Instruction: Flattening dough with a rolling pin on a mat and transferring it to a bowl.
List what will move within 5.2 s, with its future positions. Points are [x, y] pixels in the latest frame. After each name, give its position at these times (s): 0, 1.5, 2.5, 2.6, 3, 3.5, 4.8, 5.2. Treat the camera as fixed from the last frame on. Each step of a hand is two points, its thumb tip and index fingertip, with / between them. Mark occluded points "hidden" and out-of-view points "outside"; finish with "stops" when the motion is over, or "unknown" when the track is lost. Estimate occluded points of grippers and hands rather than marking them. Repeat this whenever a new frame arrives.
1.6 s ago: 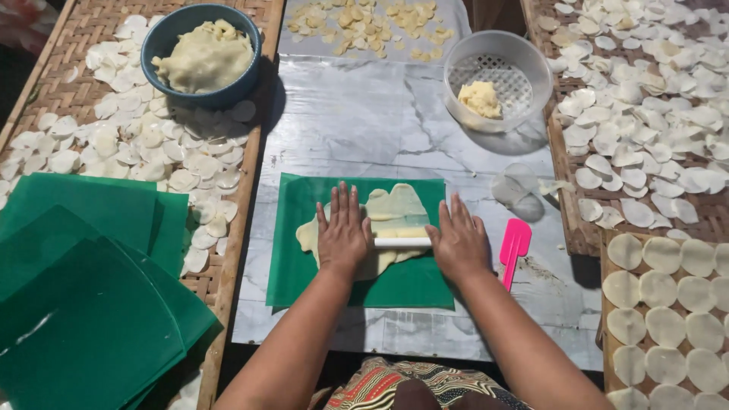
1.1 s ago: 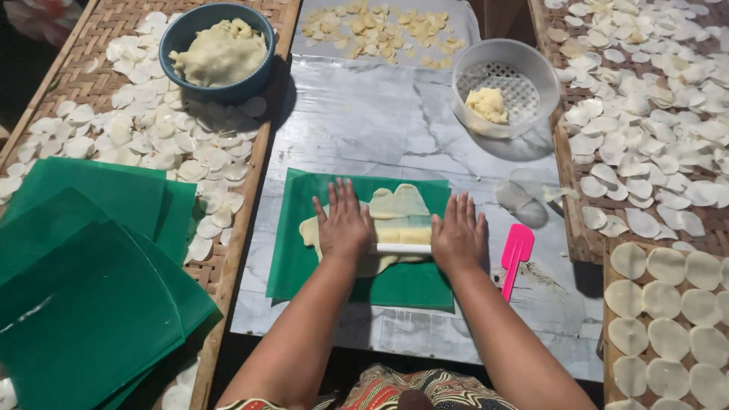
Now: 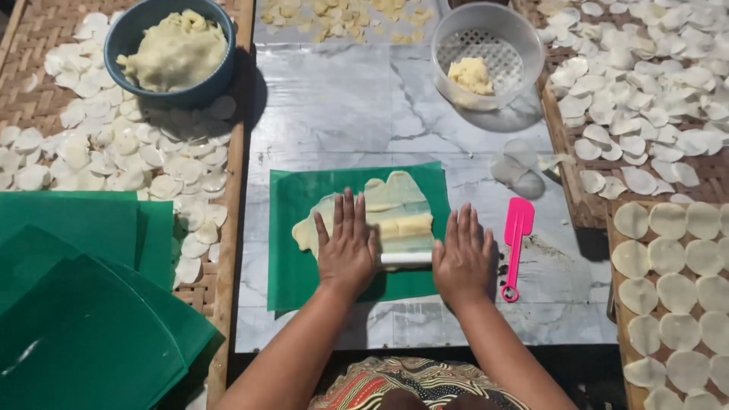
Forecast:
white rolling pin: [407, 259] [412, 311] [436, 220] [438, 218] [438, 211] [438, 203] [396, 232] [399, 225]
left hand: [375, 233]/[362, 196] [376, 306]/[368, 269] [418, 176]/[403, 150] [417, 170]/[400, 145] [418, 174]/[406, 148] [424, 194]/[421, 160] [361, 222]/[353, 191] [363, 210]/[352, 184]
right hand: [437, 243]/[453, 213] [449, 322]/[448, 307] [457, 204]/[475, 187] [459, 200]/[478, 192] [455, 214]/[475, 196] [459, 226]/[459, 206] [432, 237]/[423, 223] [421, 210]/[419, 186]

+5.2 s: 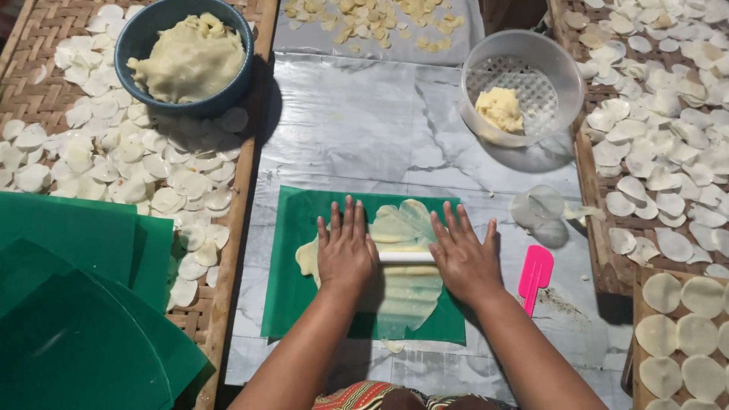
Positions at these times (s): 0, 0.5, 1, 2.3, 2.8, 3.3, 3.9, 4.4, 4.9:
white rolling pin: [407, 257] [409, 251] [404, 245] [410, 235] [403, 217] [408, 238] [418, 215] [409, 194] [426, 239]
left hand: [369, 237]/[360, 205] [378, 234]/[371, 202] [377, 237]/[355, 202] [397, 311]/[389, 272] [403, 324]/[384, 272] [367, 277]/[368, 238] [384, 201]/[368, 178] [373, 148]/[358, 128] [404, 236]/[402, 212]
right hand: [432, 245]/[432, 216] [430, 234]/[439, 205] [426, 221]/[440, 189] [385, 204]/[394, 170] [429, 206]/[430, 208] [437, 252]/[426, 233] [427, 194]/[436, 172] [429, 180]/[439, 172] [454, 269]/[459, 248]

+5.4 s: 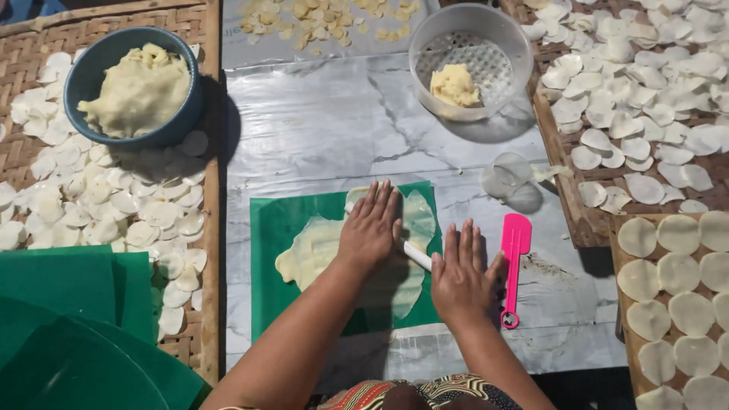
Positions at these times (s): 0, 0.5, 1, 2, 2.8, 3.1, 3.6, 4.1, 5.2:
white rolling pin: [417, 255] [416, 242] [425, 238] [395, 237] [386, 198] [379, 207] [388, 251] [389, 253] [385, 224]
green plastic mat: [347, 262] [347, 262] [347, 262] [347, 262] [347, 262] [347, 262] [347, 262] [347, 262] [377, 271]
left hand: [401, 223]/[396, 190] [422, 183]/[411, 152] [428, 185]/[413, 154] [379, 228]/[366, 199] [351, 213]/[350, 196] [343, 212]/[338, 205] [349, 227]/[342, 214] [346, 231]/[331, 203] [360, 258]/[329, 223]
right hand: [435, 255]/[452, 228] [456, 231]/[471, 214] [445, 234]/[469, 215] [409, 236]/[417, 201] [416, 212]/[415, 191] [420, 211]/[415, 197] [418, 266]/[422, 252] [413, 279]/[417, 262] [418, 245]/[402, 225]

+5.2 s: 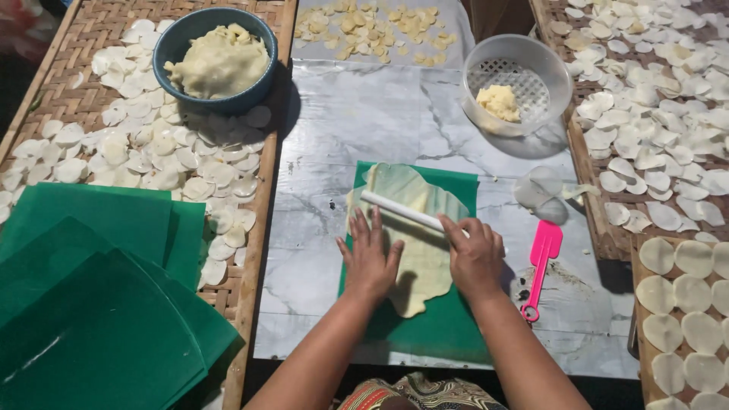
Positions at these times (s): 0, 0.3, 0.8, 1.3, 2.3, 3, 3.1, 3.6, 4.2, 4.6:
white rolling pin: [424, 219] [421, 224] [423, 212] [427, 204] [434, 173] [412, 215] [412, 208] [404, 176] [403, 167] [410, 173]
left hand: [403, 241]/[376, 209] [399, 229]/[394, 199] [411, 182]/[393, 160] [410, 271]/[401, 234] [412, 266]/[392, 227] [415, 269]/[394, 230] [416, 269]/[395, 230] [418, 269]/[398, 233] [420, 276]/[402, 237] [399, 280]/[394, 235]
right hand: [452, 242]/[441, 220] [434, 238]/[436, 209] [432, 191]/[442, 169] [406, 189]/[421, 162] [428, 136]/[446, 124] [413, 231]/[412, 199] [400, 220]/[409, 183] [412, 129]/[420, 116] [415, 176]/[428, 149] [437, 186]/[437, 173]

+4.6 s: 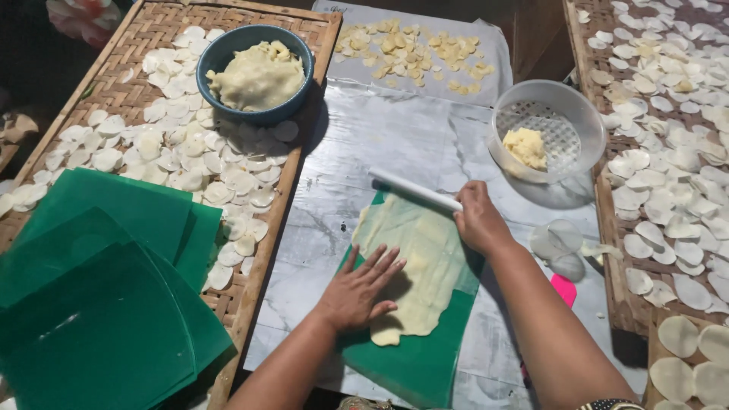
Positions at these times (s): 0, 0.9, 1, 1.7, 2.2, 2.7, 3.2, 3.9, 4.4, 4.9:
white rolling pin: [431, 197] [435, 288] [480, 275] [437, 238] [394, 251] [384, 261] [385, 273] [401, 321] [386, 265] [379, 240]
green plastic mat: [411, 290] [400, 296] [400, 296] [413, 243] [414, 260] stops
flattened sheet of dough: [412, 263] [411, 267] [411, 267] [428, 223] [425, 249] stops
left hand: [401, 308]/[404, 261] [316, 311]/[310, 293] [340, 347]/[344, 371] [415, 342]/[433, 317] [377, 347]/[373, 341] [343, 233]/[324, 205] [342, 237]/[319, 208] [354, 326]/[340, 289] [354, 265]/[336, 243] [338, 209]/[321, 183]
right hand: [456, 214]/[459, 202] [462, 337]/[463, 312] [485, 325]/[496, 307] [475, 271]/[464, 243] [436, 262]/[403, 243] [390, 240]/[404, 213] [394, 232]/[410, 209] [420, 325]/[416, 314] [392, 266]/[397, 237] [374, 207]/[380, 181]

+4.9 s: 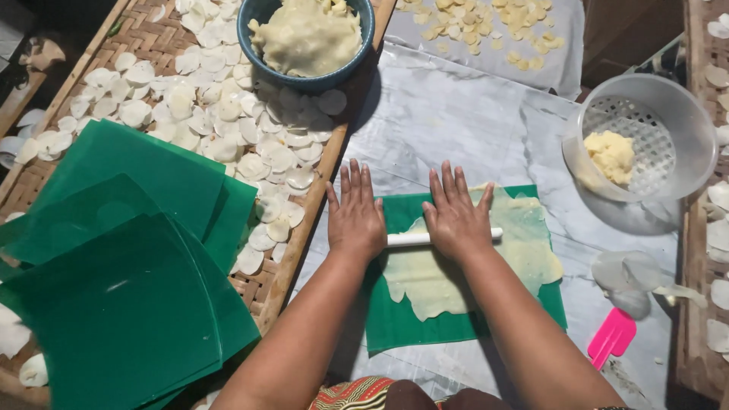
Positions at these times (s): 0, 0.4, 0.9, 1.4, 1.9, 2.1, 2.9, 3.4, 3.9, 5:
white rolling pin: [421, 239] [418, 238] [435, 234] [468, 279] [479, 319] [540, 259] [485, 304] [485, 322] [493, 334] hidden
green plastic mat: [461, 264] [461, 264] [461, 264] [461, 264] [461, 264] [459, 260] [445, 270] [453, 276] stops
flattened sheet of dough: [472, 253] [472, 253] [472, 253] [472, 253] [472, 253] [468, 252] [450, 291] [457, 297] stops
left hand: [381, 199]/[365, 168] [378, 192]/[365, 162] [382, 225]/[369, 189] [455, 240]/[447, 200] [367, 313]/[343, 277] [388, 326]/[375, 309] [424, 178]/[421, 145] [462, 277]/[460, 241] [458, 305]/[453, 257] [563, 318]/[557, 265]
right hand: [421, 203]/[430, 173] [443, 201]/[449, 209] [445, 241]/[446, 235] [490, 266]/[506, 233] [530, 342]/[524, 310] [558, 313]/[584, 286] [513, 335]/[511, 306] [526, 306]/[549, 280] [526, 368]/[533, 357] [584, 293]/[561, 244]

